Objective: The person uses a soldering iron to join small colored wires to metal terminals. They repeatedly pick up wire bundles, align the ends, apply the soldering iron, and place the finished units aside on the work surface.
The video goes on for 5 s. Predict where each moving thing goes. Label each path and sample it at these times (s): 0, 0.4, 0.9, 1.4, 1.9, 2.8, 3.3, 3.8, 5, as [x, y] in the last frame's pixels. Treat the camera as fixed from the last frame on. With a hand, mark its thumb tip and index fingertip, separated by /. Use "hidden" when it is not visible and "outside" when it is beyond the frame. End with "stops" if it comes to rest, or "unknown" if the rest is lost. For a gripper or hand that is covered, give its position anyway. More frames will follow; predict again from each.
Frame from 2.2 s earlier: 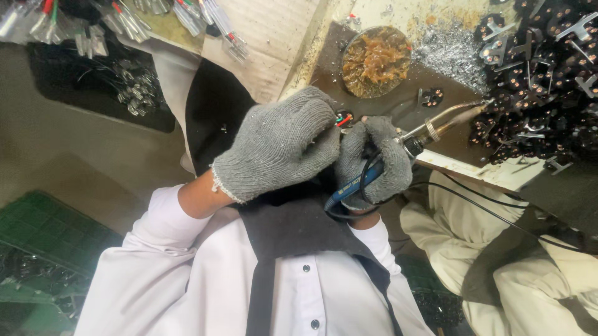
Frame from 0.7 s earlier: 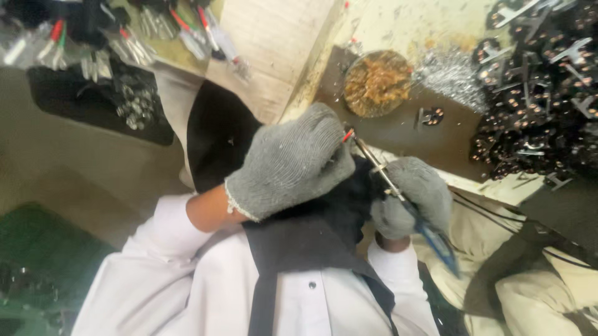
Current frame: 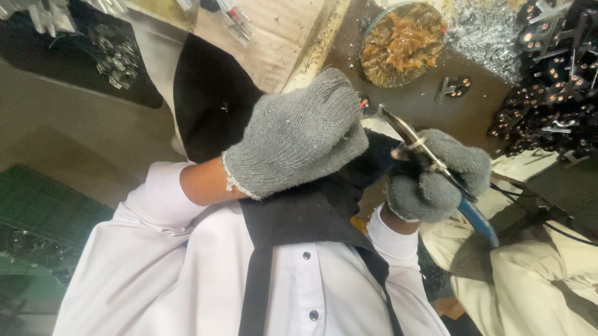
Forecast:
blue-handled soldering iron: [444, 177] [428, 179] [446, 166] [444, 165] [532, 209] [414, 179] [464, 182] [461, 158] [462, 107]
black cable with colored wires: [362, 105] [362, 106] [361, 104] [363, 101] [360, 104] [363, 105] [362, 101] [339, 90] [352, 79]
round black terminal with metal bracket: [367, 105] [365, 102] [364, 100] [366, 100] [366, 102] [367, 104] [366, 100] [344, 88] [358, 74]
round black terminal with metal bracket: [456, 87] [456, 87] [456, 87] [456, 87] [456, 87] [456, 87] [456, 87] [456, 87] [426, 78]
left hand: [362, 123]/[349, 111] [364, 131]/[351, 114] [361, 126]/[346, 113] [363, 123]/[347, 108] [361, 116]/[349, 108] [365, 124]/[348, 107] [363, 116]/[350, 103] [340, 98]/[324, 95] [349, 93]/[337, 86]
right hand: [431, 169]/[430, 140] [403, 174]/[411, 144] [404, 145]/[404, 140] [407, 140]/[413, 131] [465, 162]/[481, 149] [371, 170]/[384, 146] [450, 172]/[459, 151] [457, 155]/[491, 149] [411, 96]/[455, 87]

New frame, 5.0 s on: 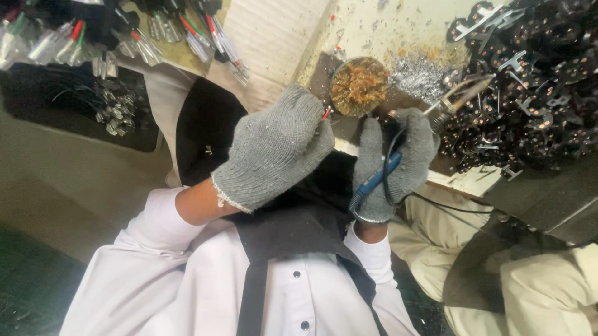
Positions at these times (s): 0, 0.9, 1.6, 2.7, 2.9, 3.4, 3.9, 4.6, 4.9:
blue-handled soldering iron: [413, 135] [397, 144] [409, 135] [480, 197] [390, 169] [390, 158] [395, 152] [401, 162] [402, 157]
black cable with colored wires: [325, 115] [312, 110] hidden hidden hidden hidden hidden hidden hidden
black cable with colored wires: hidden hidden hidden [325, 168] [334, 161] [331, 157] [335, 158] [342, 173] [345, 173]
round black terminal with metal bracket: [381, 114] [359, 121] stops
round black terminal with metal bracket: hidden [392, 120] hidden [413, 107] stops
left hand: [324, 126]/[314, 120] [309, 114]/[301, 105] unknown
right hand: [374, 129]/[405, 121] [366, 145]/[378, 127] [390, 128]/[404, 116] [391, 175]/[394, 162] [356, 165]/[391, 156] [343, 154]/[386, 150] [347, 154]/[378, 144] [343, 176]/[394, 160] [346, 177]/[396, 161]

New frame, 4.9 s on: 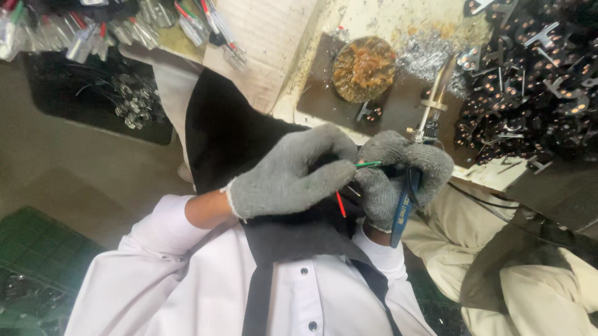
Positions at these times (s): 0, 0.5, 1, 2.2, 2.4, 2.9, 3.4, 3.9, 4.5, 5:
blue-handled soldering iron: [419, 149] [414, 146] [442, 151] [406, 187] [399, 188] [407, 187] [408, 188] [406, 184] [387, 189] [397, 188]
black cable with colored wires: [356, 166] [354, 171] [348, 151] [344, 126] stops
round black terminal with metal bracket: [370, 113] [370, 113] [370, 113] [351, 117] stops
left hand: [347, 170]/[344, 169] [350, 171]/[345, 170] [343, 158]/[339, 146] [344, 134]/[336, 124] stops
right hand: [357, 171]/[412, 153] [353, 167]/[403, 146] [375, 151]/[426, 147] [388, 173]/[394, 162] [384, 176]/[390, 163] [380, 186]/[388, 176] [387, 178]/[397, 159] [389, 180]/[397, 164] [372, 176]/[380, 165] [378, 172]/[389, 161]

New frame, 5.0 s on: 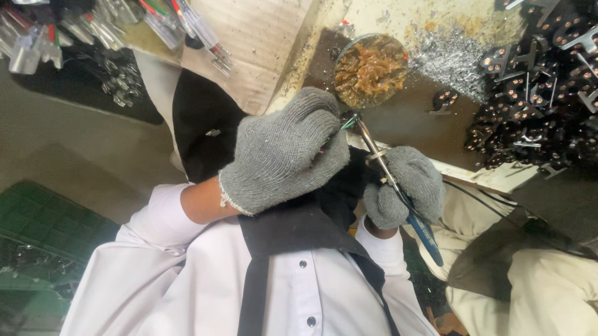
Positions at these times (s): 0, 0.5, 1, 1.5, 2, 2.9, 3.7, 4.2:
blue-handled soldering iron: [397, 189] [410, 175] [416, 169] [491, 196] [425, 180] [366, 172] [410, 175] [431, 164]
black cable with colored wires: [347, 124] [341, 119] [334, 123] [342, 123] [347, 127] [335, 151] [343, 150] [348, 121]
round black terminal with metal bracket: [350, 119] [349, 118] [349, 117] [353, 118] [354, 123] [350, 138] [345, 133] [355, 126]
left hand: [346, 134]/[334, 125] [340, 132]/[327, 125] [340, 132]/[326, 124] [342, 128]/[330, 127] [340, 136]/[333, 132] [325, 172]/[333, 153] [338, 174]/[331, 160] [340, 132]/[323, 123]
right hand: [379, 171]/[391, 159] [405, 166]/[392, 144] [416, 163]/[416, 130] [487, 180]/[501, 168] [432, 162]/[462, 137] [368, 172]/[368, 159] [400, 154]/[404, 155] [388, 137]/[413, 134]

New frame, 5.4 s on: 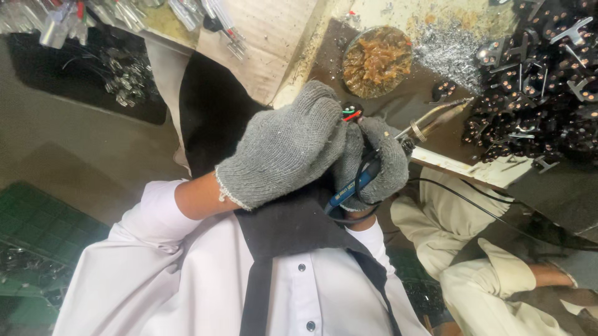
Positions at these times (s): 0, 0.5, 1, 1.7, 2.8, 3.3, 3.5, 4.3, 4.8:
blue-handled soldering iron: [397, 149] [414, 183] [385, 187] [396, 185] [390, 190] [399, 181] [381, 186] [387, 183] [462, 183]
left hand: [344, 133]/[333, 114] [348, 125]/[334, 114] [344, 128]/[327, 121] [346, 126]/[331, 119] [347, 128]/[330, 121] [345, 127]/[330, 122] [344, 129]/[330, 122] [345, 124]/[333, 119] [343, 120]/[329, 119]
right hand: [352, 128]/[365, 122] [405, 169]/[413, 152] [373, 172]/[375, 160] [382, 170]/[385, 157] [378, 168]/[378, 154] [363, 166]/[370, 148] [384, 168]/[384, 155] [380, 154]/[384, 149] [447, 158]/[468, 149]

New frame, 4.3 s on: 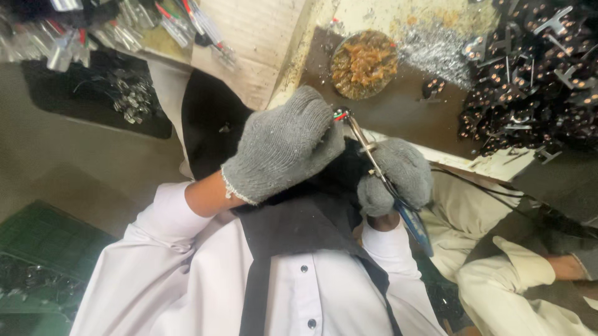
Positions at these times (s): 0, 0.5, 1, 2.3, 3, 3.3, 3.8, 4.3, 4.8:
blue-handled soldering iron: [385, 182] [459, 177] [390, 147] [452, 153] [481, 137] [425, 150] [378, 141] [423, 144] [436, 131]
black cable with colored wires: [337, 117] [338, 115] [300, 100] [313, 104] stops
round black terminal with metal bracket: [342, 114] [342, 113] [305, 98] [320, 103] stops
round black terminal with metal bracket: [433, 89] [433, 89] [362, 127] [351, 107] stops
round black terminal with metal bracket: hidden hidden hidden hidden [458, 99] [395, 127] [381, 119] [378, 104] [378, 104]
left hand: [339, 127]/[326, 122] [337, 122]/[323, 123] [308, 109]/[290, 112] [315, 111]/[296, 114] [314, 112]/[299, 110] [314, 110]/[298, 109] [311, 104]/[295, 108] [311, 106]/[299, 106] [312, 106]/[300, 105]
right hand: [376, 154]/[380, 149] [443, 154]/[463, 144] [365, 124]/[379, 113] [431, 119]/[468, 121] [445, 118]/[472, 115] [395, 122]/[409, 115] [377, 123]/[383, 110] [391, 124]/[413, 116] [389, 115]/[437, 103]

